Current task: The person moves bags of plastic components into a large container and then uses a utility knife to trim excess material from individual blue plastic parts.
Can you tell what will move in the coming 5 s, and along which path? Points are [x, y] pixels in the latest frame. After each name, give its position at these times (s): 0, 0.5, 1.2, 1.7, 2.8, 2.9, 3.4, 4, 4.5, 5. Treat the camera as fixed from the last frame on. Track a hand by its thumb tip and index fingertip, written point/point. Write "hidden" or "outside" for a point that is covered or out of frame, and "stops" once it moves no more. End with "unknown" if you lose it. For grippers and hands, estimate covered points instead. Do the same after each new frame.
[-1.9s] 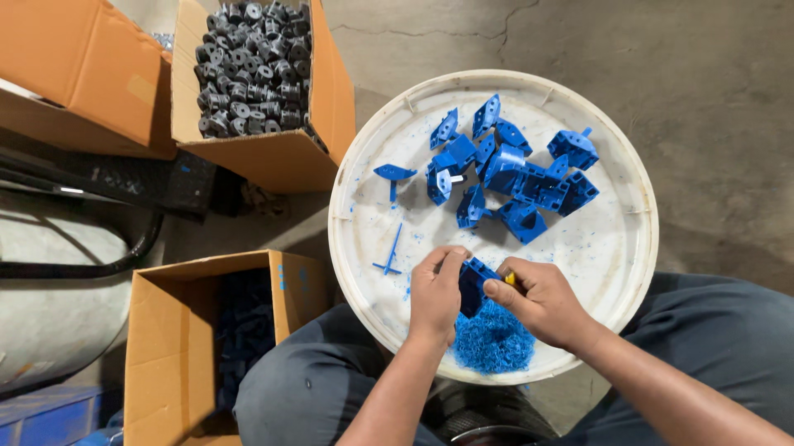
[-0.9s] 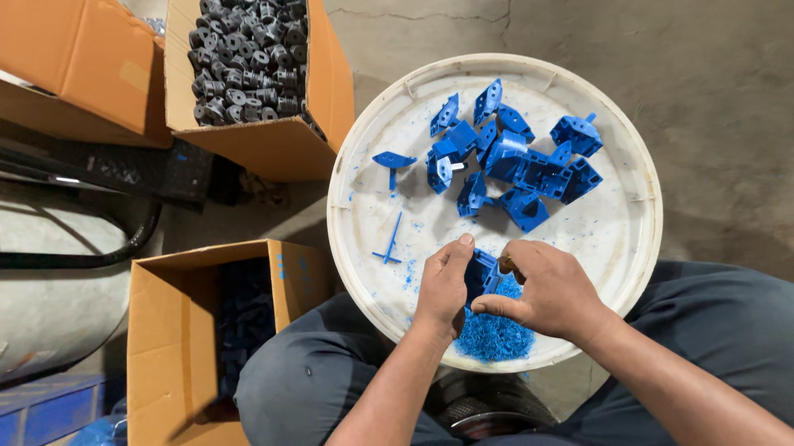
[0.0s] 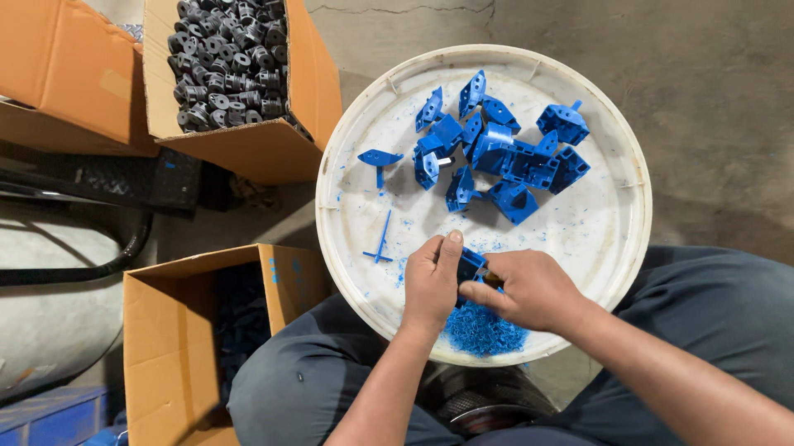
blue plastic housing part: [469, 268] [461, 245] [468, 248] [459, 262] [468, 276] [468, 276] [467, 273] stops
yellow utility knife: [493, 278] [491, 259] [493, 268] [499, 261] [485, 269] [484, 268] [485, 278] [485, 273] [489, 281] [488, 282]
left hand: [455, 233]/[461, 263] [454, 250]/[454, 249] [466, 260]/[461, 259] [443, 227]/[453, 245] [462, 235]/[467, 256] [462, 235]/[467, 257] [460, 233]/[464, 254] stops
right hand: [465, 294]/[489, 284] [463, 279]/[496, 273] [468, 277]/[497, 281] [466, 295]/[494, 264] [463, 324]/[493, 277] [462, 320]/[494, 278] [459, 312]/[496, 284] stops

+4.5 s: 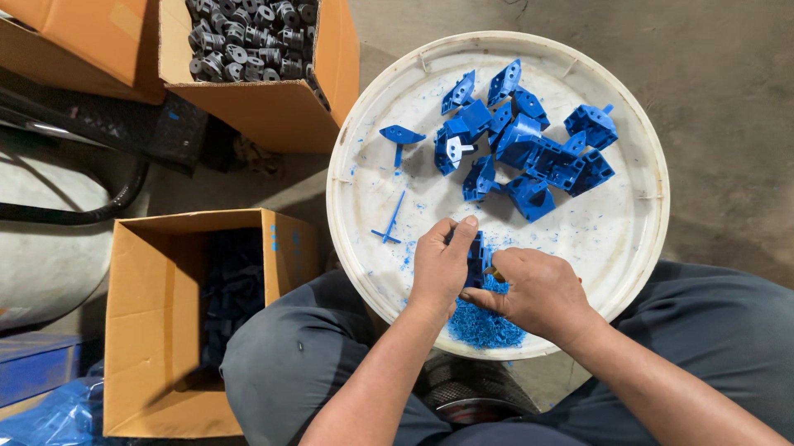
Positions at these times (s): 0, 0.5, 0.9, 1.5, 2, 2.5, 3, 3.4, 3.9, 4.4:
blue plastic housing part: [475, 260] [475, 261] [472, 261] [465, 244] [468, 245] [469, 246] [469, 246] [471, 249] [475, 255] [470, 249]
yellow utility knife: [498, 275] [497, 276] [497, 278] [500, 261] [500, 267] [502, 270] [507, 254] [501, 256] [500, 268] [505, 281]
left hand: [470, 219]/[474, 240] [470, 220]/[473, 241] [466, 219]/[470, 242] [432, 215]/[450, 227] [434, 217]/[456, 227] [435, 217]/[457, 228] [459, 214]/[458, 226] [467, 216]/[461, 231] [477, 223]/[467, 235] [470, 215]/[461, 228]
right hand: [465, 298]/[501, 278] [465, 299]/[500, 278] [466, 296]/[506, 284] [468, 272]/[501, 277] [472, 267]/[498, 282] [471, 267]/[498, 283] [471, 283]/[498, 254] [470, 285]/[498, 258] [471, 289]/[508, 277] [477, 297]/[512, 293]

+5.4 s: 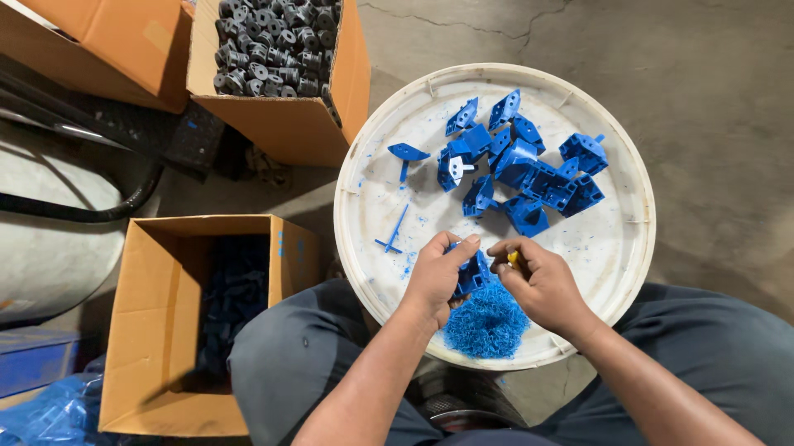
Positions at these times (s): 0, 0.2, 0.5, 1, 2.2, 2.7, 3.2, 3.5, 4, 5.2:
blue plastic housing part: [470, 270] [469, 273] [480, 301] [482, 327] [478, 304] [482, 311] [478, 302] [479, 311] [447, 295] [433, 305]
yellow utility knife: [514, 259] [515, 267] [530, 300] [552, 327] [506, 315] [506, 330] [539, 349] [521, 312] [480, 291] [461, 325]
left hand: [475, 238]/[468, 251] [469, 237]/[464, 251] [482, 263]/[475, 275] [475, 287]/[471, 299] [465, 271]/[472, 283] [471, 275]/[475, 290] [470, 271]/[478, 275] [468, 277]/[471, 295] [430, 273]/[436, 279] [428, 283]/[417, 293]
right hand: [503, 270]/[494, 255] [502, 286]/[490, 257] [500, 312]/[497, 290] [523, 329]/[518, 308] [479, 338]/[505, 319] [481, 339]/[514, 339] [538, 335]/[513, 328] [507, 329]/[497, 317] [482, 312]/[469, 294] [472, 345]/[461, 330]

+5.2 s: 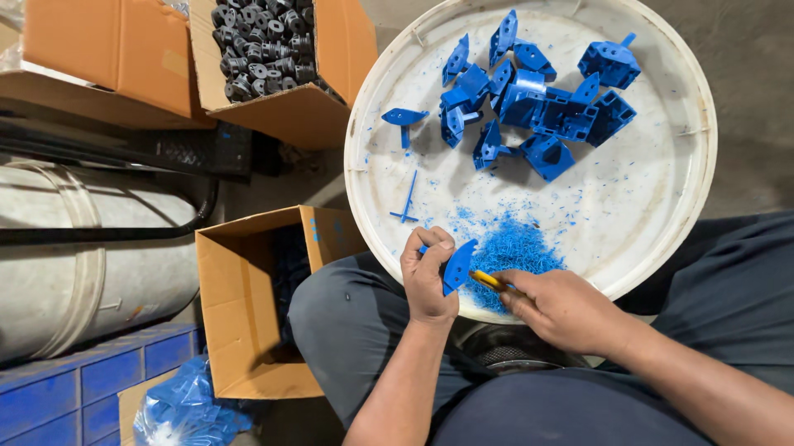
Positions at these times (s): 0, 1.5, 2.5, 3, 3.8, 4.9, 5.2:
blue plastic housing part: [455, 266] [451, 261] [453, 253] [458, 259] [458, 251] stops
yellow utility knife: [490, 281] [483, 293] [499, 267] [487, 279] [479, 269] [480, 267] [482, 262]
left hand: [447, 245]/[437, 257] [440, 241]/[431, 252] [441, 231]/[439, 240] [448, 238]/[441, 251] [445, 231]/[442, 245] stops
right hand: [502, 301]/[492, 286] [503, 305]/[482, 283] [512, 284]/[488, 254] [508, 297]/[482, 267] [509, 293]/[476, 258] [505, 290]/[481, 255] [505, 282]/[484, 252]

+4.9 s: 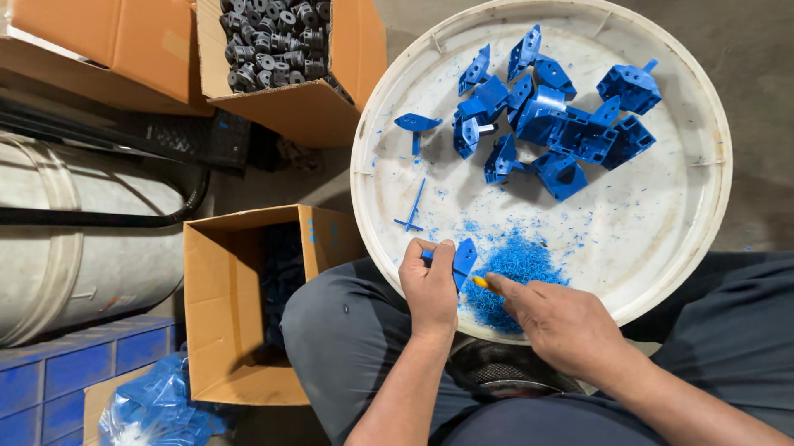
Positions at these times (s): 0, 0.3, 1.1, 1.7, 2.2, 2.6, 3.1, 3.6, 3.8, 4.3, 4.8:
blue plastic housing part: [462, 263] [462, 265] [463, 273] [491, 282] [481, 260] [489, 276] [491, 281] [487, 275] [490, 282] [487, 280] [487, 273]
yellow utility knife: [484, 284] [486, 278] [541, 251] [525, 260] [553, 256] [520, 287] [513, 290] [514, 283] [513, 291] [511, 282] [511, 272]
left hand: [446, 241]/[443, 259] [448, 242]/[445, 259] [453, 247]/[450, 259] [517, 303]/[476, 250] [502, 287]/[487, 240] [511, 312]/[504, 262] [510, 314]/[508, 268] [517, 308]/[504, 263] [513, 317]/[506, 270] [523, 303]/[502, 264] [526, 291]/[494, 255]
right hand: [508, 310]/[486, 272] [508, 301]/[489, 269] [531, 275]/[523, 256] [527, 278]/[518, 289] [556, 276]/[539, 248] [533, 295]/[528, 278] [526, 302]/[526, 280] [525, 296]/[525, 277] [524, 304]/[524, 284] [524, 295]/[521, 277] [525, 285]/[517, 272]

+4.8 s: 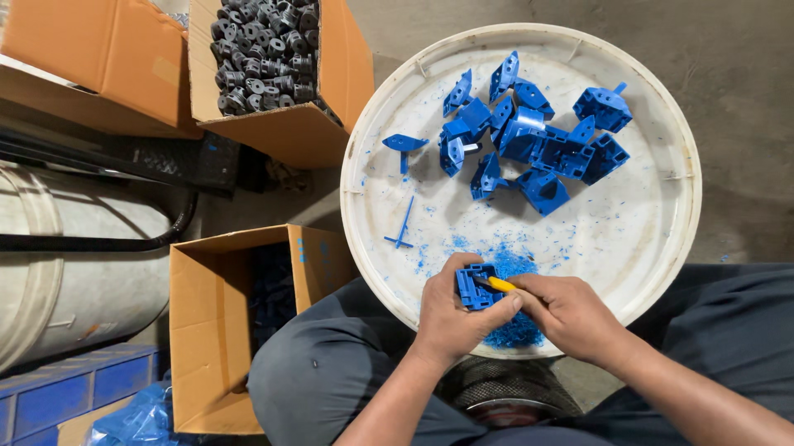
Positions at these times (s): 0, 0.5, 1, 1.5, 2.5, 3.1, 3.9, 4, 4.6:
left hand: [516, 303]/[484, 269] [506, 310]/[487, 270] [504, 313]/[489, 273] [506, 315]/[490, 273] [500, 305]/[482, 267] [497, 305]/[486, 265] [513, 293]/[483, 264] [513, 292]/[482, 263] [515, 304]/[484, 266]
right hand: [516, 297]/[507, 286] [518, 301]/[518, 287] [517, 303]/[514, 288] [517, 302]/[513, 287] [516, 288]/[519, 292] [517, 291]/[521, 290] [524, 293]/[504, 261] [522, 292]/[503, 265] [515, 285]/[518, 297]

